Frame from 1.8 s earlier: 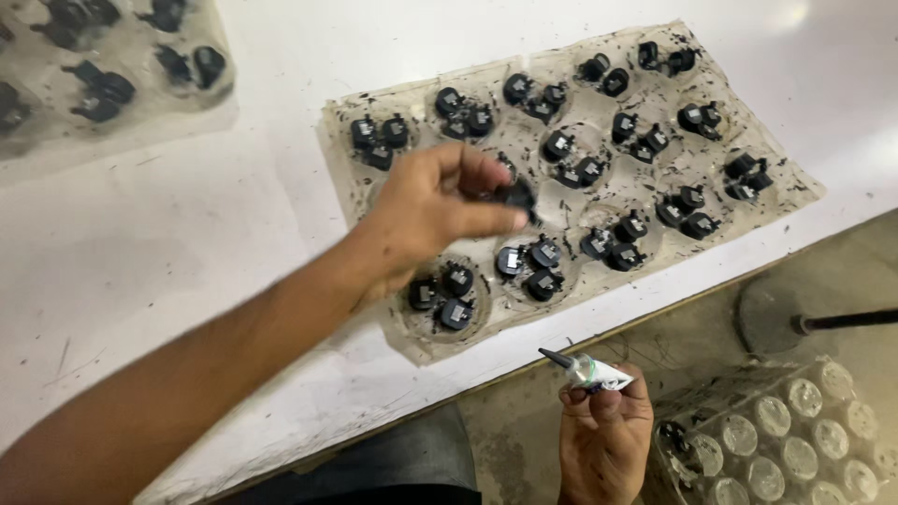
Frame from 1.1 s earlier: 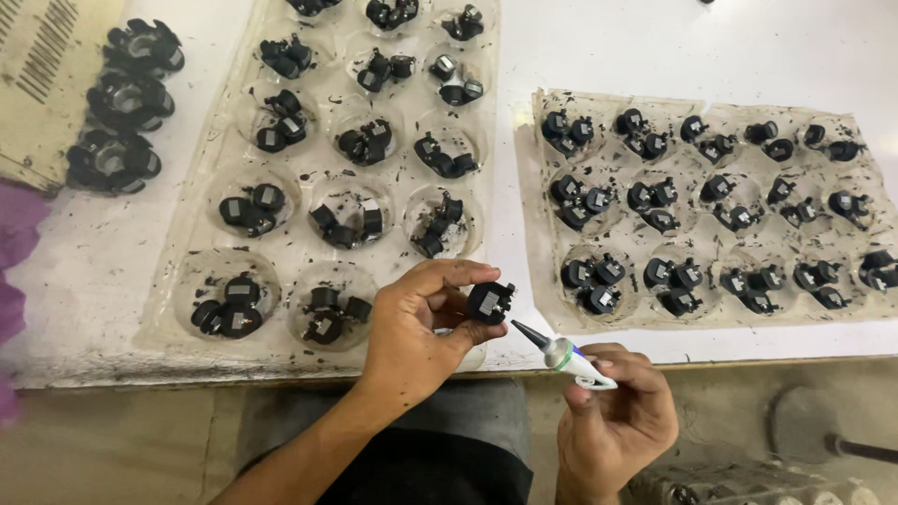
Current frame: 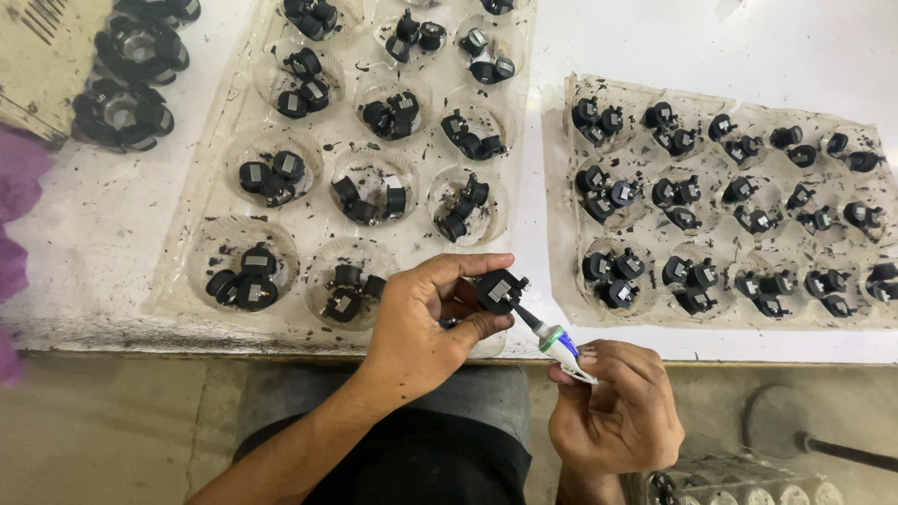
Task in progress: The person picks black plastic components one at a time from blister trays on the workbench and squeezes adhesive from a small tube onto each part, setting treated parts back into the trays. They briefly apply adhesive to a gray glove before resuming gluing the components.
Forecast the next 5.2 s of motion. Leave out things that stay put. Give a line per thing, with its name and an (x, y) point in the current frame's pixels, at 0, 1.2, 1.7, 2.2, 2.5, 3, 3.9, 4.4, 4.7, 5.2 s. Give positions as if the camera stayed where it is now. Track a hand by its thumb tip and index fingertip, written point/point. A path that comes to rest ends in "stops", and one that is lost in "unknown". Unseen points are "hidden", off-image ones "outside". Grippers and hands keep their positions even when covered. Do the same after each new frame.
small adhesive tube with nozzle: (561, 349) (579, 355) (571, 357) (655, 389) (650, 335) (610, 339) (563, 353) (605, 335) (616, 329) (448, 340)
round black plastic component: (497, 290) (523, 319) (513, 320) (502, 282) (546, 214) (730, 136) (721, 133) stops
left hand: (501, 320)/(509, 263) (520, 333)/(537, 306) (503, 330)/(527, 312) (510, 311)/(511, 258) (549, 244)/(554, 195) (736, 160)/(725, 128) (772, 168)/(767, 135) (703, 184)/(695, 158) (526, 208)/(534, 182) (206, 280)/(179, 262)
right hand: (560, 345)/(596, 354) (575, 360)/(614, 362) (567, 362)/(602, 363) (652, 403)/(696, 416) (644, 342)/(671, 352) (602, 345)/(627, 354) (546, 352)/(576, 370) (596, 338)/(621, 348) (607, 334)/(634, 341) (444, 352)/(475, 352)

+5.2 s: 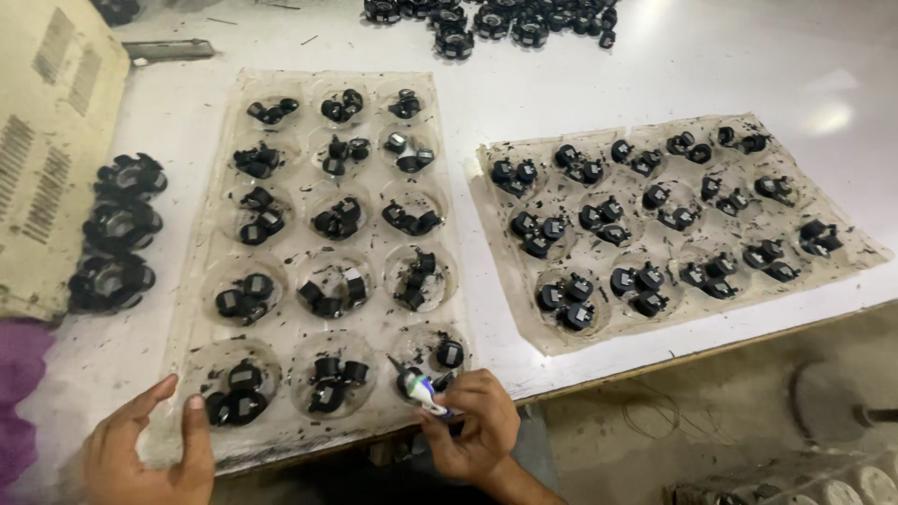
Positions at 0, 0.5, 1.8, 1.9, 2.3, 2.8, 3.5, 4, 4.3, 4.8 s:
small adhesive tube with nozzle: (421, 391) (444, 335) (443, 371) (440, 376) (446, 384) (435, 422) (413, 434) (412, 433) (411, 437) (416, 431)
round black plastic component: (217, 408) (217, 408) (226, 377) (225, 387) (282, 405) (317, 403) (330, 413) (331, 409) (332, 409) (361, 420)
left hand: (196, 394)/(170, 384) (248, 403)/(213, 377) (231, 375)/(231, 361) (229, 373)/(236, 360) (313, 416)/(292, 359) (349, 414)/(321, 370) (356, 430)/(340, 373) (359, 428)/(341, 372) (364, 426)/(342, 373) (361, 435)/(377, 389)
right hand: (421, 404)/(447, 396) (439, 340)/(461, 336) (459, 377)/(457, 359) (458, 380)/(450, 361) (462, 394)/(459, 373) (441, 438)/(459, 428) (415, 430)/(436, 431) (415, 429)/(438, 433) (416, 433)/(436, 437) (416, 437)/(445, 429)

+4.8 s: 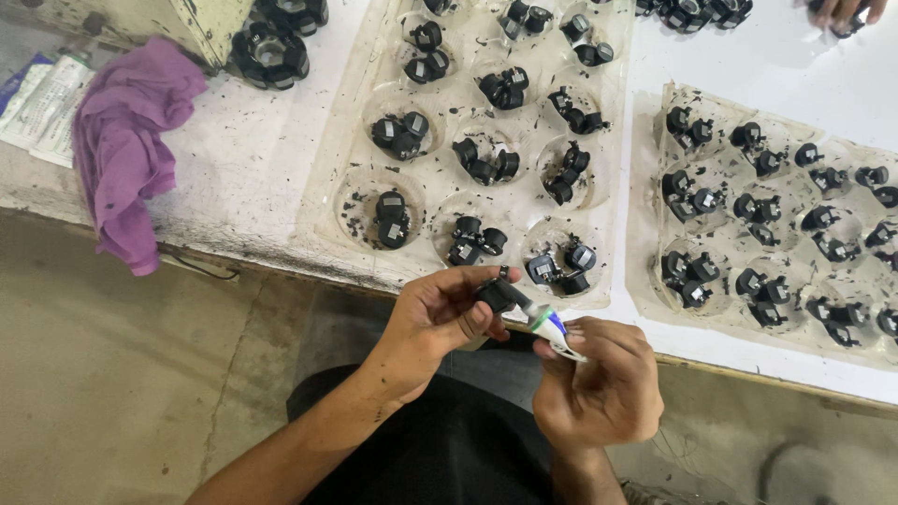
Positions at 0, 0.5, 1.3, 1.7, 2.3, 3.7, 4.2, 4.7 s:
small adhesive tube with nozzle: (549, 325) (544, 321) (624, 298) (620, 301) (595, 305) (543, 283) stops
round black plastic component: (497, 293) (490, 292) (361, 196) (360, 201) hidden (351, 200) stops
round black plastic component: (391, 205) (391, 205) (391, 205) (391, 205) hidden (470, 226) (477, 234) (477, 232)
left hand: (488, 306)/(504, 274) (475, 300)/(497, 275) (352, 219)/(352, 187) (344, 224)/(332, 204) (403, 207)/(381, 178) (475, 253)/(478, 197) (482, 268)/(486, 205) (477, 264)/(485, 204)
right hand: (545, 331)/(583, 335) (552, 320)/(577, 326) (621, 305)/(655, 311) (618, 307)/(651, 313) (590, 311)/(625, 308) (536, 291)/(574, 293) (530, 284)/(567, 292) (536, 284)/(570, 295)

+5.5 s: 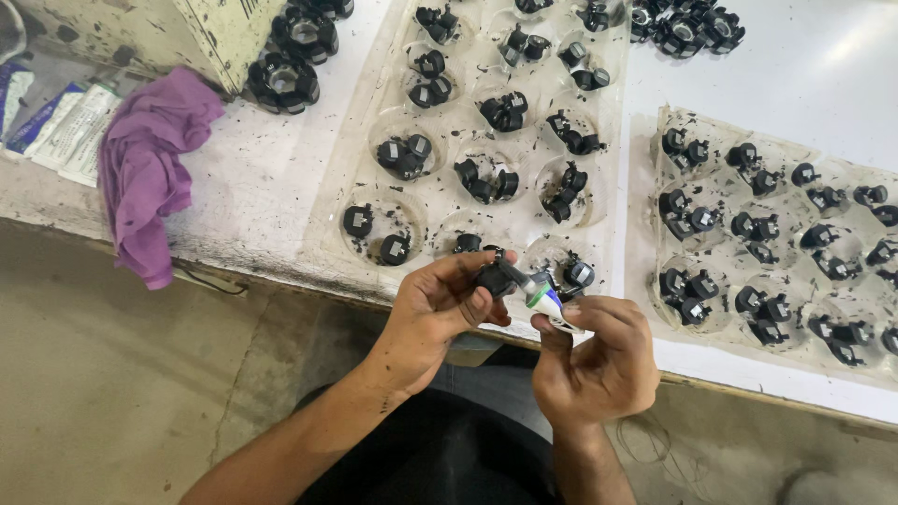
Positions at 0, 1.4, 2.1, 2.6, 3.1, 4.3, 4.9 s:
small adhesive tube with nozzle: (546, 300) (594, 318) (580, 322) (582, 323) (566, 310) (514, 284) (515, 290)
round black plastic component: (495, 276) (402, 201) (402, 211) stops
round black plastic component: (394, 248) (394, 248) (393, 241) (413, 271) (437, 308) (456, 239) (455, 242)
left hand: (488, 292)/(499, 259) (420, 220)/(385, 194) (409, 252)/(385, 226) (402, 258)/(393, 221) (426, 302)/(447, 263) (454, 268)/(462, 207) (459, 274)/(460, 211)
right hand: (542, 307)/(578, 313) (584, 322)/(623, 328) (573, 328)/(612, 328) (578, 330)/(615, 330) (560, 327)/(591, 313) (513, 282)/(539, 286) (518, 285)/(540, 290)

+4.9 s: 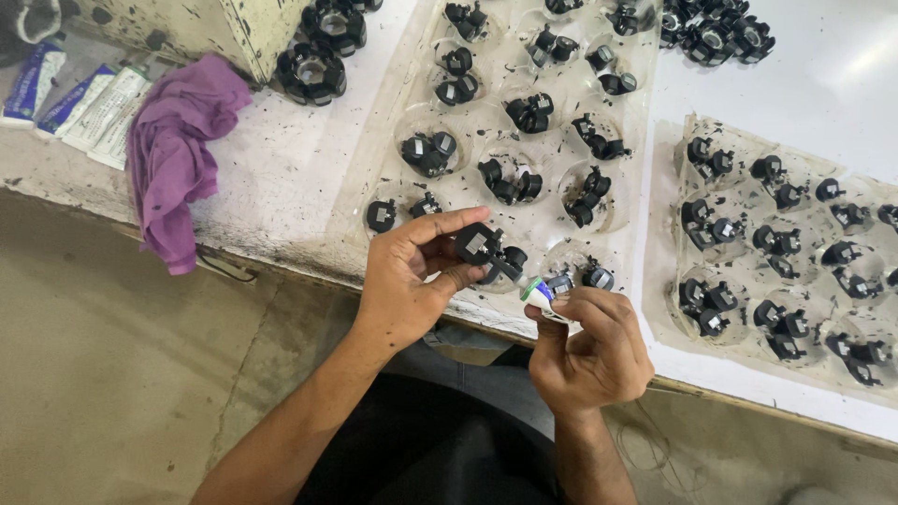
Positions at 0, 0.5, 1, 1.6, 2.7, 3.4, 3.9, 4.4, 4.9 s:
small adhesive tube with nozzle: (540, 296) (559, 301) (554, 295) (585, 295) (582, 259) (572, 275) (559, 298) (550, 298) (549, 301)
round black plastic component: (477, 244) (498, 269) (494, 269) (447, 226) (414, 247) stops
round black plastic component: (443, 143) (443, 143) (443, 143) (443, 143) hidden (471, 236) (492, 243) stops
left hand: (482, 276)/(487, 214) (494, 284)/(502, 249) (485, 283)/(498, 250) (450, 247)/(453, 206) (449, 148)/(439, 129) (501, 257)/(484, 204) (497, 266)/(502, 220) (502, 274)/(506, 222) (502, 276)/(507, 222)
right hand: (543, 291)/(566, 298) (554, 305)/(594, 310) (553, 295)/(579, 301) (580, 306)/(624, 305) (576, 273)/(606, 261) (569, 280)/(604, 280) (552, 305)/(584, 312) (541, 296)/(574, 307) (540, 297)/(573, 310)

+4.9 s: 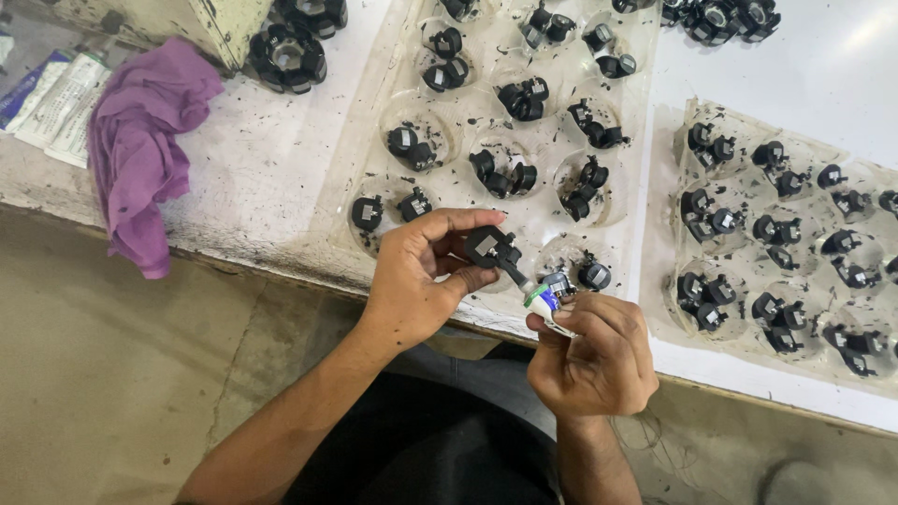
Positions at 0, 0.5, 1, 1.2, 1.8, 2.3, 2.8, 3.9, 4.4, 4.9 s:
small adhesive tube with nozzle: (544, 304) (560, 299) (563, 295) (563, 296) (599, 303) (599, 312) (596, 292) (577, 313) (563, 309) (561, 312)
round black plastic component: (487, 245) (500, 257) (515, 268) (511, 266) (478, 181) (450, 131) stops
round black plastic component: (403, 140) (403, 140) (403, 140) (403, 140) (403, 140) (406, 136) (408, 133) (511, 259) (505, 260) (499, 255)
left hand: (495, 276)/(501, 220) (507, 282)/(513, 234) (509, 283)/(524, 255) (501, 278)/(515, 252) (476, 204)/(473, 164) (447, 152)/(427, 125) (388, 148)/(412, 126) (517, 287)/(522, 237) (505, 294)/(518, 239) (503, 287)/(507, 232)
right hand: (535, 299)/(570, 315) (553, 301)/(595, 311) (562, 300)/(598, 306) (562, 300)/(595, 306) (597, 308)/(636, 315) (588, 316)/(633, 321) (585, 304)/(628, 302) (568, 316)/(608, 322) (559, 306)/(592, 315) (558, 307)/(589, 314)

